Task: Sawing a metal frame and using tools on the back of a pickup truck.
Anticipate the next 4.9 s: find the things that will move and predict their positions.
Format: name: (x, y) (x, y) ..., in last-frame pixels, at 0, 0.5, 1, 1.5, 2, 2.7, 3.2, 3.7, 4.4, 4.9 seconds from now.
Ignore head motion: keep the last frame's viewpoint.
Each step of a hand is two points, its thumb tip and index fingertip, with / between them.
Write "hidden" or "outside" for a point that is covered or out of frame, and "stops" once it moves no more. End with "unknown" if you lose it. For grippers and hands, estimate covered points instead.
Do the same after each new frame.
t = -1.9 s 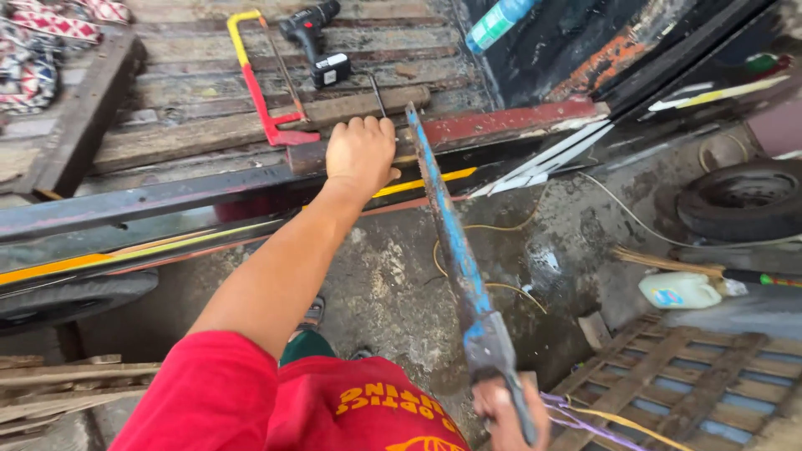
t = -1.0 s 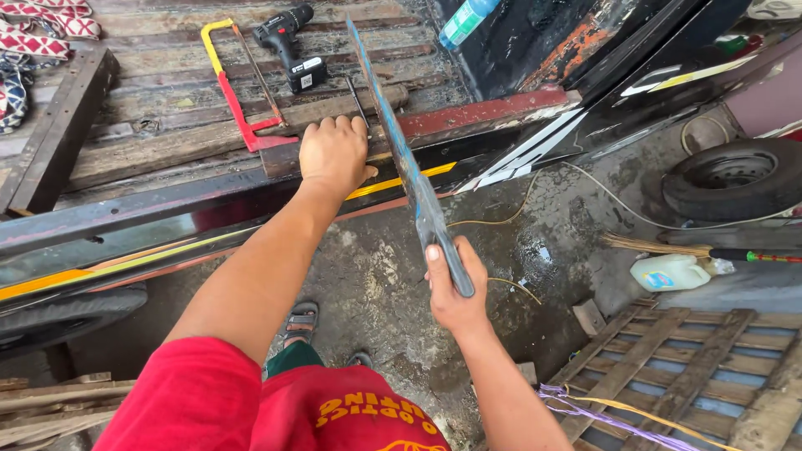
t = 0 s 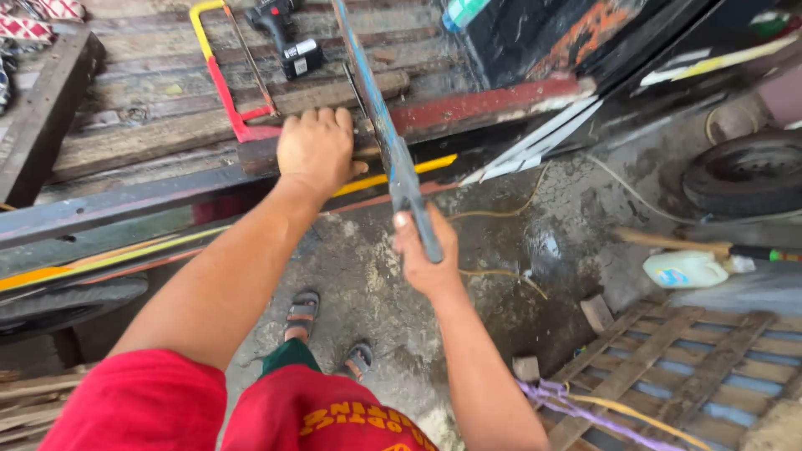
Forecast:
left hand: (362, 166)/(336, 120) (361, 166)/(333, 123) (357, 167)/(329, 125) (357, 168)/(328, 126) (358, 169)/(330, 127) (355, 170)/(329, 129) (356, 170)/(327, 127) (353, 168)/(322, 126) (355, 169)/(324, 126) (355, 161)/(320, 114)
right hand: (400, 216)/(401, 221) (411, 258)/(413, 269) (418, 291)/(417, 288) (428, 333)/(427, 334) (436, 350)/(434, 341) (403, 267)/(404, 265) (409, 297)/(407, 296) (422, 321)/(421, 316) (385, 213)/(387, 221) (395, 254)/(398, 257)

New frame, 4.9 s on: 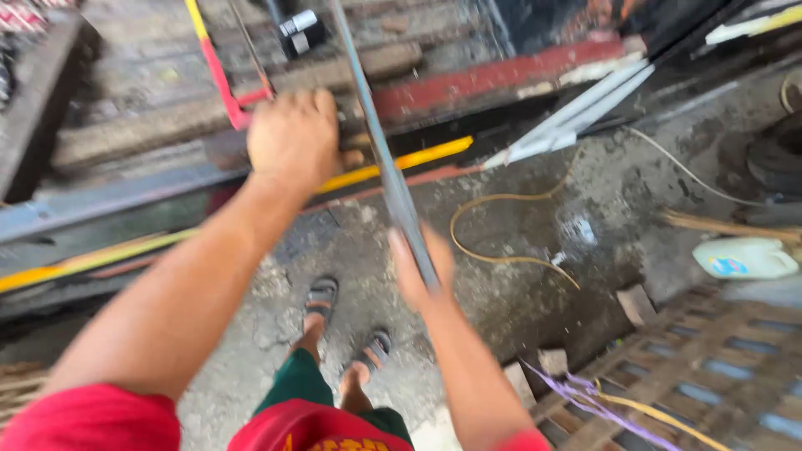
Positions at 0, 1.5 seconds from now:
right hand: (401, 258)/(404, 261) (445, 385)/(451, 377)

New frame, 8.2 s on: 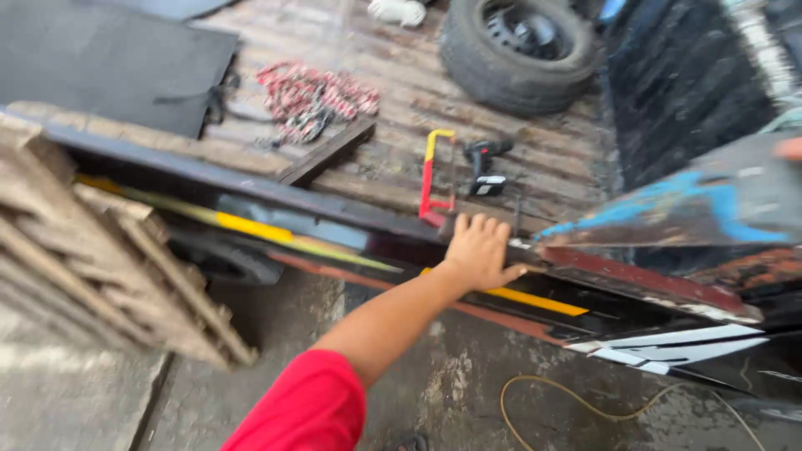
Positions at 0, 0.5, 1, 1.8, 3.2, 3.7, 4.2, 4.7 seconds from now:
left hand: (524, 270)/(503, 235) (544, 243)/(558, 238) (542, 232)/(545, 236) (571, 246)/(576, 218) (536, 304)/(526, 281) (535, 315)/(531, 276) (540, 317)/(534, 279) (515, 300)/(505, 274)

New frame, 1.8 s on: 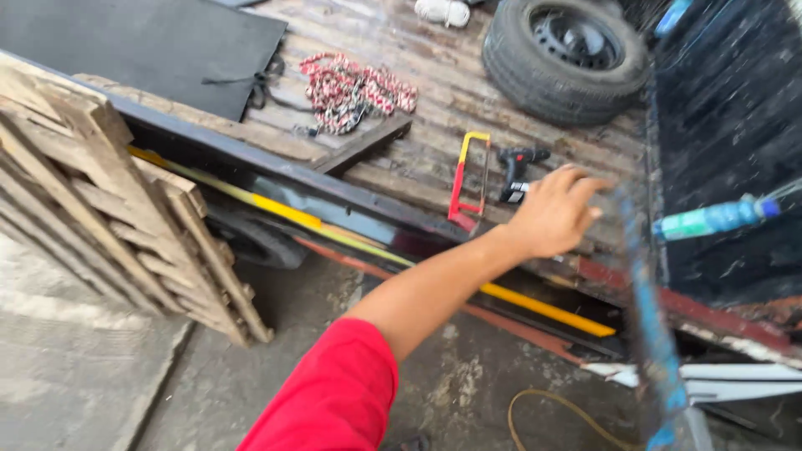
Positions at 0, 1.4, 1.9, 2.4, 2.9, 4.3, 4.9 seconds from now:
left hand: (598, 224)/(606, 197) (556, 282)/(549, 260) (555, 292)/(554, 255) (559, 295)/(557, 259) (536, 277)/(529, 251) (528, 296)/(525, 250) (529, 296)/(524, 251)
right hand: (690, 405)/(676, 399) (573, 400)/(566, 404) (578, 376)/(565, 387) (584, 375)/(573, 387) (559, 364)/(552, 379) (510, 439)/(506, 435) (526, 383)/(517, 385)

